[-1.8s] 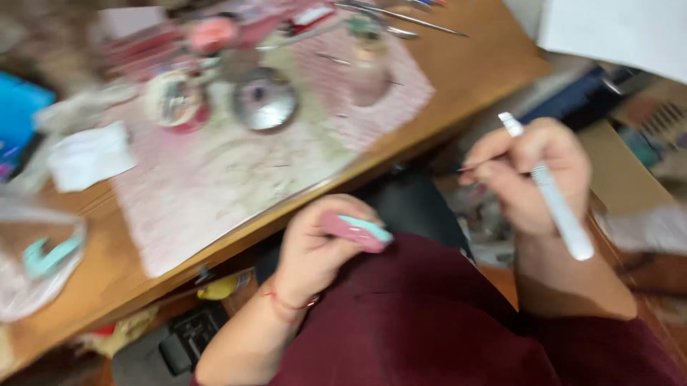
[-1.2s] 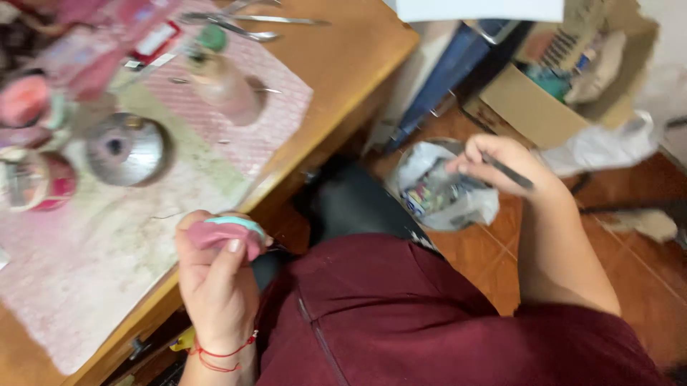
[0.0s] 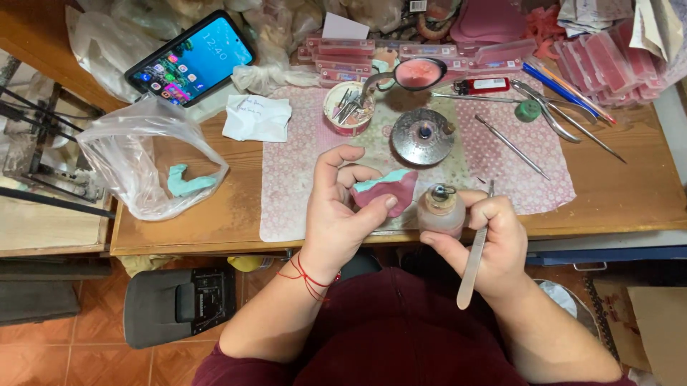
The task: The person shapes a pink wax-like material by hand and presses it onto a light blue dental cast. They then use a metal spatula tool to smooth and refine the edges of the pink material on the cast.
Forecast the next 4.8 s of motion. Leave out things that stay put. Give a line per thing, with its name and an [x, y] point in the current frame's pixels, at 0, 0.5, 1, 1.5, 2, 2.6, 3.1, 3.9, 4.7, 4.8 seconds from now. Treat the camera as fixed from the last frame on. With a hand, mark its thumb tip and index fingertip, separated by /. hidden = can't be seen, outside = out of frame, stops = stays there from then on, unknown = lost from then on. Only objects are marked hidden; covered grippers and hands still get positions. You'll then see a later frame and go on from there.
light blue dental cast with pink wax: [385, 192] [387, 195] [385, 192] [390, 204] [404, 221] [406, 231] [402, 231] [400, 224] [404, 228] [407, 231]
flat-handled metal scalpel tool: [477, 247] [478, 248] [484, 260] [533, 194] [533, 262] [504, 266] [497, 263] [487, 283] [510, 263] [516, 257]
translucent alcohol torch bottle: [441, 210] [444, 210] [453, 220] [515, 156] stops
left hand: [393, 202]/[360, 155] [392, 203]/[355, 160] [386, 199]/[354, 161] [394, 211]/[389, 189] [410, 217]/[410, 197] [412, 232]/[417, 211] [409, 226]/[412, 209] [398, 219]/[395, 204] [402, 223]/[401, 205] [408, 227]/[407, 210]
right hand: [430, 237]/[479, 231] [431, 233]/[480, 235] [429, 235]/[478, 239] [492, 173]/[545, 173] [498, 233]/[488, 228] [439, 243]/[463, 252] [442, 240]/[459, 249] [444, 251]/[455, 261] [458, 235]/[470, 235] [488, 243]/[472, 209]

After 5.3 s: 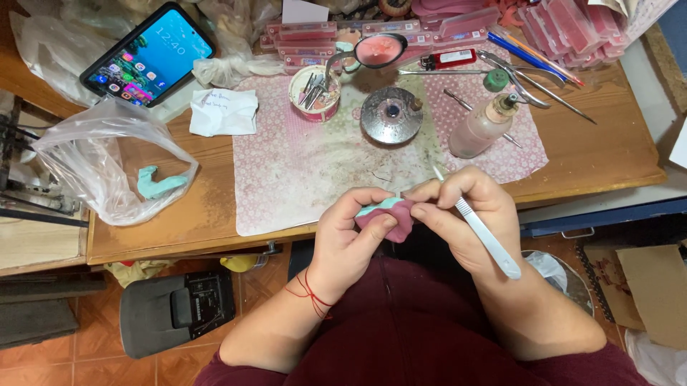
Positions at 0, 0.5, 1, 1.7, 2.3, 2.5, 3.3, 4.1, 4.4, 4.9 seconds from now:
light blue dental cast with pink wax: [386, 218] [412, 219] [427, 257] [398, 206] [352, 171] [353, 170] [360, 176] [371, 205] [375, 208] [379, 204]
flat-handled metal scalpel tool: [477, 223] [483, 248] [574, 260] [584, 225] [460, 213] [442, 210] [476, 207] [541, 216] [470, 224] [453, 249]
translucent alcohol torch bottle: [482, 127] [482, 127] [482, 127] [482, 127] [424, 187] [404, 187] [443, 178] [489, 126] stops
left hand: [406, 221]/[399, 201] [419, 217]/[417, 202] [430, 255]/[435, 238] [399, 210]/[393, 188] [361, 189]/[359, 146] [360, 187]/[345, 149] [361, 196]/[349, 162] [380, 201]/[376, 190] [389, 207]/[383, 193] [383, 201]/[385, 188]
right hand: [413, 212]/[442, 210] [445, 212]/[471, 242] [516, 226]/[562, 255] [532, 200]/[574, 208] [409, 214]/[458, 198] [394, 214]/[439, 201] [415, 193]/[469, 195] [555, 208]/[502, 183] [435, 220]/[440, 197] [402, 228]/[425, 236]

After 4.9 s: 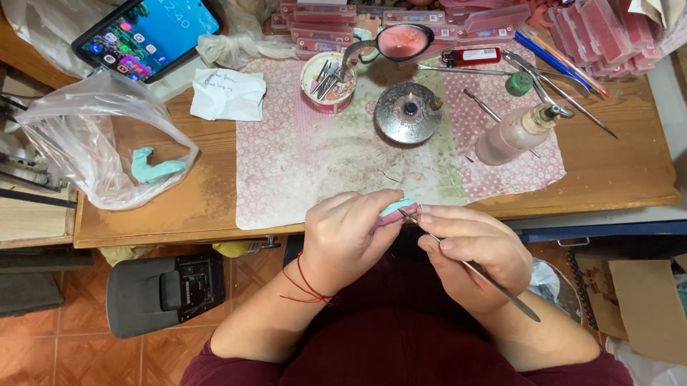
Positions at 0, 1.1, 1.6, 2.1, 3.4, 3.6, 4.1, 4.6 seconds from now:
light blue dental cast with pink wax: [395, 212] [393, 220] [392, 222] [396, 225] [375, 225] [383, 209] [378, 183] [379, 186]
flat-handled metal scalpel tool: [472, 267] [473, 266] [465, 268] [489, 249] [624, 314] [604, 262] [507, 226] [474, 248]
translucent alcohol torch bottle: [514, 135] [514, 135] [514, 135] [514, 135] [514, 135] [514, 135] [481, 178] [433, 204]
left hand: [399, 209]/[403, 195] [408, 216]/[401, 199] [402, 209]/[400, 199] [404, 215]/[402, 204] [372, 203]/[377, 206] [368, 202]/[384, 183] [365, 207]/[367, 176] [368, 211]/[364, 174]
right hand: [418, 239]/[443, 251] [427, 236]/[444, 248] [427, 238]/[442, 252] [446, 216]/[437, 207] [604, 284]/[611, 293] [581, 211]/[606, 231] [461, 205]/[514, 193] [423, 227]/[478, 223]

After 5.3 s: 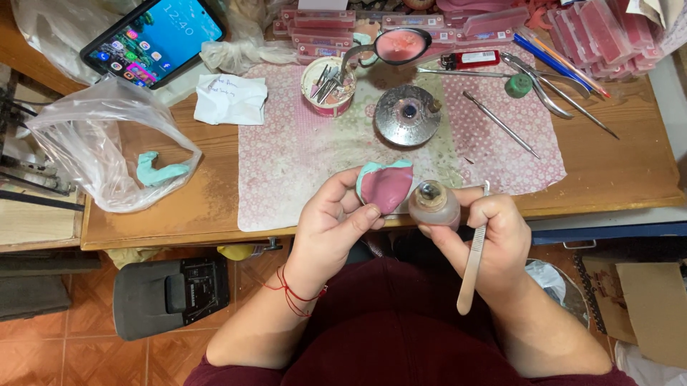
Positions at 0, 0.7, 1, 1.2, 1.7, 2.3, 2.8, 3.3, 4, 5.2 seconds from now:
light blue dental cast with pink wax: [384, 187] [387, 185] [387, 191] [391, 202] [406, 217] [409, 218] [407, 219] [406, 219] [400, 218] [387, 216]
flat-handled metal scalpel tool: [474, 249] [482, 248] [506, 238] [536, 205] [580, 250] [474, 255] [473, 261] [469, 259] [466, 263] [457, 271]
translucent alcohol torch bottle: [434, 206] [441, 203] [468, 190] [510, 149] [513, 140] stops
left hand: [375, 209]/[372, 172] [377, 209]/[373, 170] [374, 210]/[373, 172] [375, 217]/[379, 182] [387, 214]/[400, 189] [398, 219]/[406, 187] [401, 222]/[407, 190] [400, 217]/[408, 188] [396, 216]/[400, 186] [391, 217]/[395, 192]
right hand: [433, 224]/[480, 229] [436, 221]/[483, 229] [454, 205]/[507, 215] [496, 167]/[550, 172] [601, 230]/[566, 185] [427, 224]/[435, 223] [422, 226]/[444, 239] [424, 230]/[441, 241] [419, 234]/[433, 246] [411, 237]/[426, 248]

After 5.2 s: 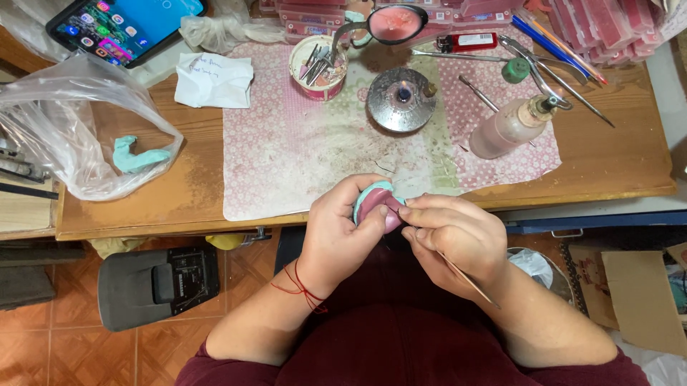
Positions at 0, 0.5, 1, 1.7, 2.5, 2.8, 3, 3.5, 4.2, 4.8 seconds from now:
light blue dental cast with pink wax: [379, 207] [377, 211] [375, 210] [377, 212] [378, 206] [384, 210] [386, 212] [410, 214] [401, 241] [349, 186]
flat-handled metal scalpel tool: [451, 264] [452, 259] [461, 260] [469, 269] [507, 261] [454, 254] [448, 256] [548, 273] [630, 304] [588, 177]
translucent alcohol torch bottle: [511, 127] [511, 127] [511, 127] [511, 127] [511, 127] [511, 127] [511, 127] [511, 127] [511, 127] [625, 129]
left hand: [384, 208]/[388, 181] [385, 209]/[391, 187] [376, 207]/[386, 185] [379, 208]/[387, 185] [380, 205]/[380, 183] [385, 209]/[375, 186] [390, 209]/[379, 184] [417, 219]/[410, 197] [414, 236]/[416, 224] [351, 186]/[360, 164]
right hand: [404, 229]/[419, 239] [404, 232]/[418, 244] [411, 237]/[425, 246] [422, 249]/[435, 255] [462, 242]/[479, 241] [411, 215]/[437, 230] [414, 207]/[439, 238] [492, 242]/[549, 247] [604, 259]/[632, 281] [571, 139]/[643, 145]

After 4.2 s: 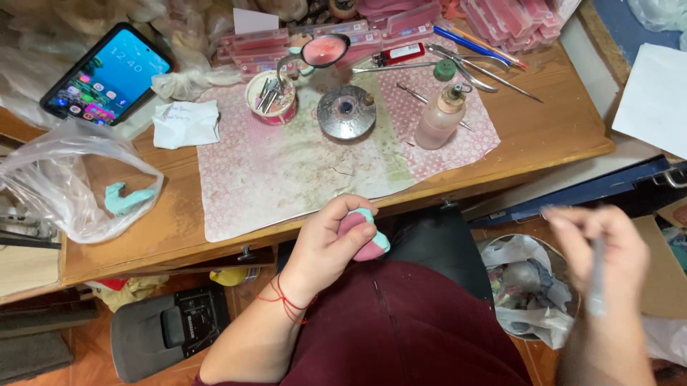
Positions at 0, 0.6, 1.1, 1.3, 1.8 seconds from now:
light blue dental cast with pink wax: [363, 235] [308, 193] [316, 184] stops
flat-handled metal scalpel tool: [597, 263] [529, 152] [579, 151] [534, 146] [445, 136]
translucent alcohol torch bottle: [440, 117] [526, 102] [539, 78] stops
left hand: [372, 227]/[373, 216] [307, 191]/[313, 172] [317, 186]/[302, 169] [330, 207]/[321, 171] [339, 225]/[325, 179]
right hand: [555, 222]/[582, 237] [496, 121]/[551, 114] [584, 151]/[623, 115] [470, 145]/[462, 160] [485, 82]/[489, 72]

